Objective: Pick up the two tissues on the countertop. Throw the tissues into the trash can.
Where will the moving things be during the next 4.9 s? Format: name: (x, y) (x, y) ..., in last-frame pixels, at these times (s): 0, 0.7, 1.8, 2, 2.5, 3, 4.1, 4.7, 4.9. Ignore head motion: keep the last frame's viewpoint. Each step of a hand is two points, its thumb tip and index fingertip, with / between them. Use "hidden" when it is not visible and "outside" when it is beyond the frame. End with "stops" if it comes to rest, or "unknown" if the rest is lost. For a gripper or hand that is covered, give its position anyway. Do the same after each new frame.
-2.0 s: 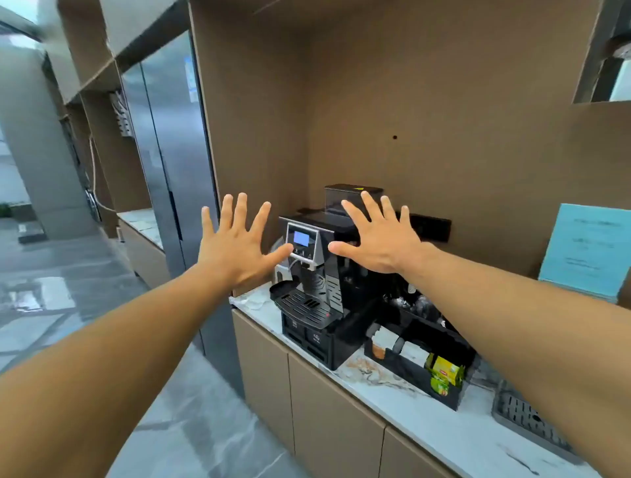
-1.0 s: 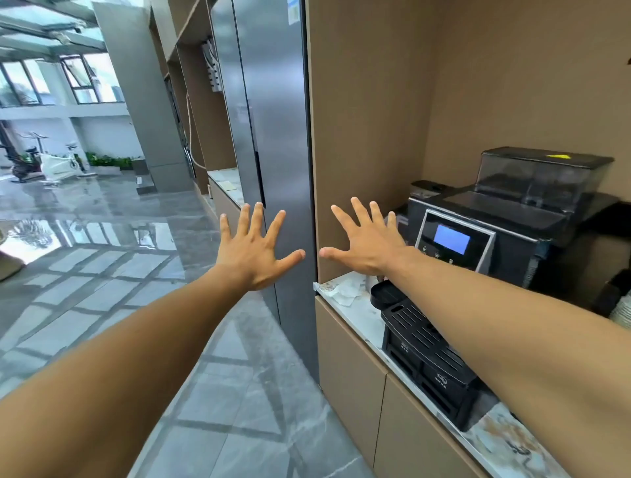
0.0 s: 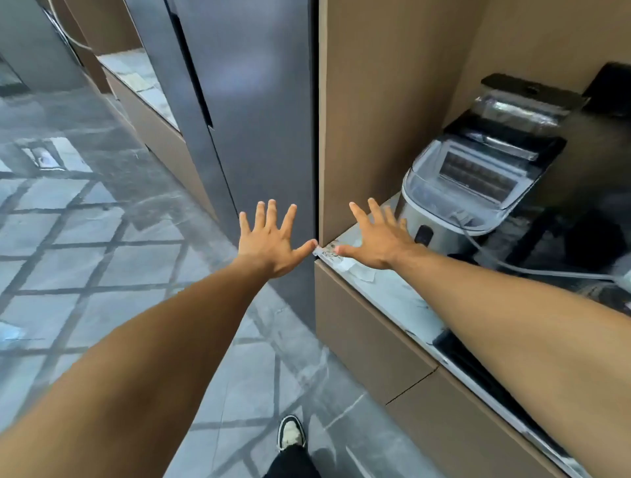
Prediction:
crumpled white tissue: (355, 268) (355, 268) (365, 276) (354, 275) (371, 300) (437, 408) outside outside outside
crumpled white tissue: hidden (413, 278) (385, 281) (381, 277) (401, 311) (493, 456) outside outside outside
left hand: (315, 239)/(291, 203) (345, 267)/(340, 244) (350, 261)/(362, 265) (346, 258)/(355, 265) (370, 281)/(382, 288) (443, 382)/(449, 391) outside outside outside
right hand: (335, 249)/(355, 203) (367, 277)/(388, 259) (401, 294)/(399, 285) (395, 295)/(394, 285) (413, 339)/(419, 320) outside/(511, 476) outside outside outside

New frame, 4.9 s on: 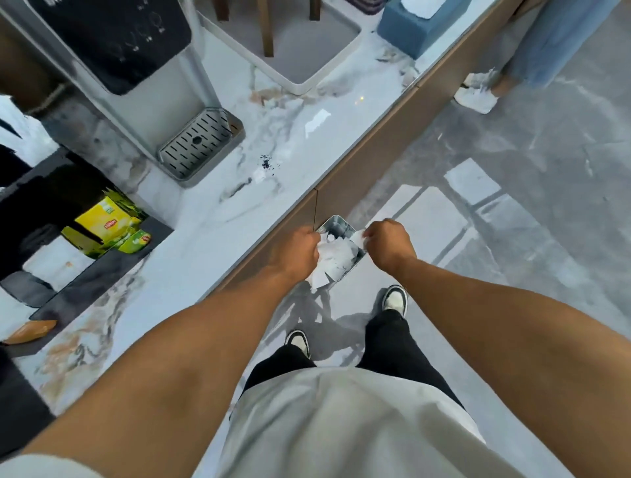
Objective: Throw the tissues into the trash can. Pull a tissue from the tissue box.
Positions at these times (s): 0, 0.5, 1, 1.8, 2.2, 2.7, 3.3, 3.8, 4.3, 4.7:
crumpled white tissue: (326, 260) (355, 237) (344, 244) (341, 253) (332, 245) hidden hidden hidden hidden hidden
crumpled white tissue: (357, 239) (367, 220) (353, 229) (338, 243) (336, 237) hidden hidden hidden hidden hidden
left hand: (311, 245)/(312, 246) (339, 244)/(337, 241) (335, 250)/(332, 247) (330, 254)/(325, 248) (336, 252)/(323, 246) (346, 245)/(325, 238) (354, 221)/(326, 216) (349, 151)/(315, 134) (420, 49)/(392, 15) (469, 8)/outside
right hand: (376, 236)/(369, 237) (382, 211)/(371, 214) (364, 219)/(358, 222) (343, 241)/(338, 237) (343, 248)/(333, 232) (351, 239)/(336, 216) (357, 217)/(345, 194) (369, 131)/(365, 100) (461, 31)/outside outside

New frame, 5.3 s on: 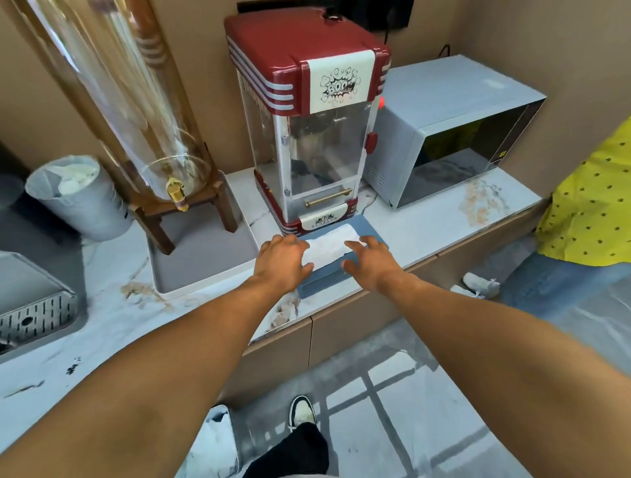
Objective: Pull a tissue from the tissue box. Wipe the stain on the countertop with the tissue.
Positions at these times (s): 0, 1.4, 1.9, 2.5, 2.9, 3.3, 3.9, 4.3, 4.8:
white tissue sheet: (328, 245) (322, 246) (288, 258) (139, 343) (36, 390) (27, 371) (12, 360) (0, 366) (8, 367)
left hand: (312, 264)/(305, 244) (300, 247)/(301, 250) (258, 263)/(259, 261) (86, 368)/(95, 360) outside outside outside outside (4, 369)/(10, 367)
right hand: (345, 259)/(348, 240) (340, 228)/(336, 232) (302, 239)/(299, 242) (156, 313)/(154, 315) (79, 349)/(64, 357) (71, 338)/(57, 347) (43, 334)/(36, 339) (30, 342)/(27, 348) (17, 353)/(19, 362)

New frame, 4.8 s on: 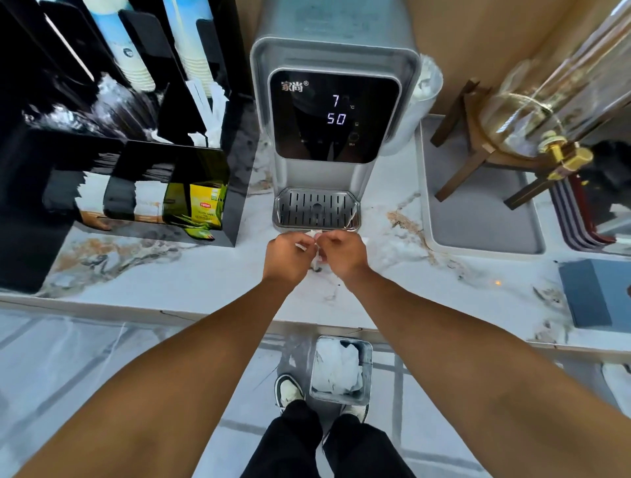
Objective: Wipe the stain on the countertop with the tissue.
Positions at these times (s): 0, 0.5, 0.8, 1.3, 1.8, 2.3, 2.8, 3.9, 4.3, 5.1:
white tissue sheet: (315, 246) (352, 242) (352, 247) (346, 257) (351, 266) (340, 261) (341, 274) (353, 331) (356, 258) (362, 329)
left hand: (312, 246)/(315, 246) (300, 267)/(298, 250) (309, 266)/(306, 246) (305, 265)/(307, 245) (306, 266)/(306, 245) (310, 267)/(304, 242) (318, 270)/(305, 242) stops
right hand: (319, 236)/(316, 244) (358, 241)/(357, 237) (361, 244)/(355, 238) (356, 251)/(346, 246) (363, 261)/(351, 255) (348, 255)/(337, 251) (348, 266)/(337, 264) (359, 323)/(348, 324) (365, 249)/(354, 246) (376, 311)/(361, 308)

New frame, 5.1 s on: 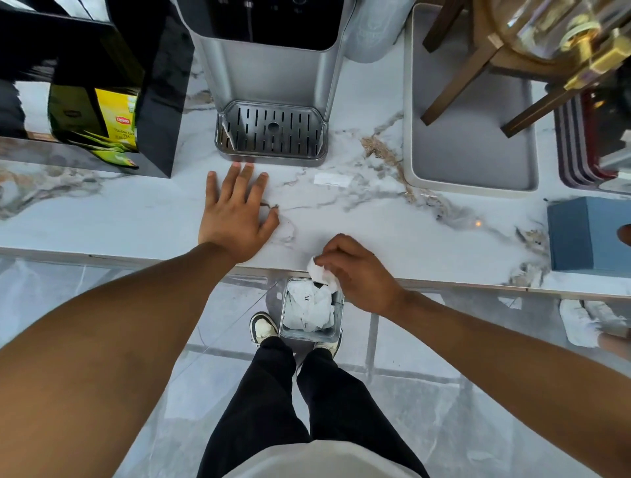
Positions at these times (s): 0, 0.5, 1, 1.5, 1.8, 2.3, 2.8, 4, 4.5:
white tissue sheet: (322, 274) (341, 204) (312, 222) (279, 213) (297, 278) (360, 177) (322, 281) (330, 210) (331, 216)
left hand: (272, 208)/(258, 174) (273, 207)/(259, 173) (267, 205)/(258, 174) (265, 203)/(258, 174) (266, 204)/(258, 174) (265, 205)/(259, 173) (265, 206)/(258, 174) (317, 222)/(309, 219) (303, 224)/(314, 224)
right hand: (340, 254)/(323, 251) (358, 200)/(344, 192) (323, 208)/(310, 204) (292, 212)/(278, 209) (312, 270)/(294, 275) (381, 178)/(366, 171) (336, 272)/(324, 266) (340, 205)/(342, 197) (350, 224)/(350, 210)

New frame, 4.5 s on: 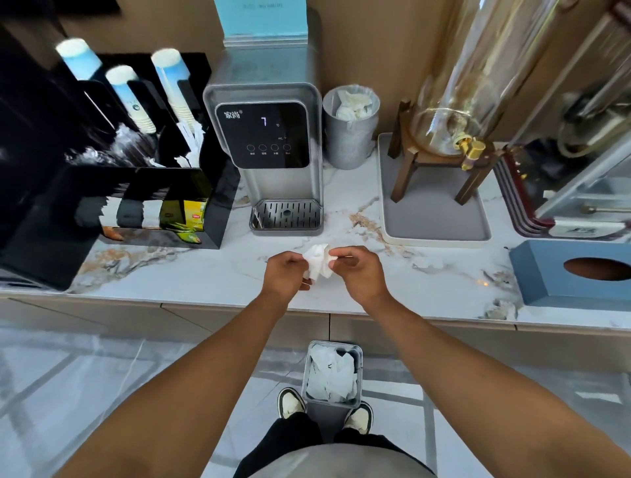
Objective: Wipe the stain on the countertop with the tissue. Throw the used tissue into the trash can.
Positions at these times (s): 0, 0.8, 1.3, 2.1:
white tissue sheet: (318, 260) (340, 298) (313, 352) (330, 381)
left hand: (300, 267)/(307, 265) (328, 307)/(320, 299) (291, 357)/(296, 340) (312, 386)/(315, 375)
right hand: (332, 265)/(332, 255) (360, 306)/(358, 287) (353, 367)/(352, 341) (352, 371)/(348, 372)

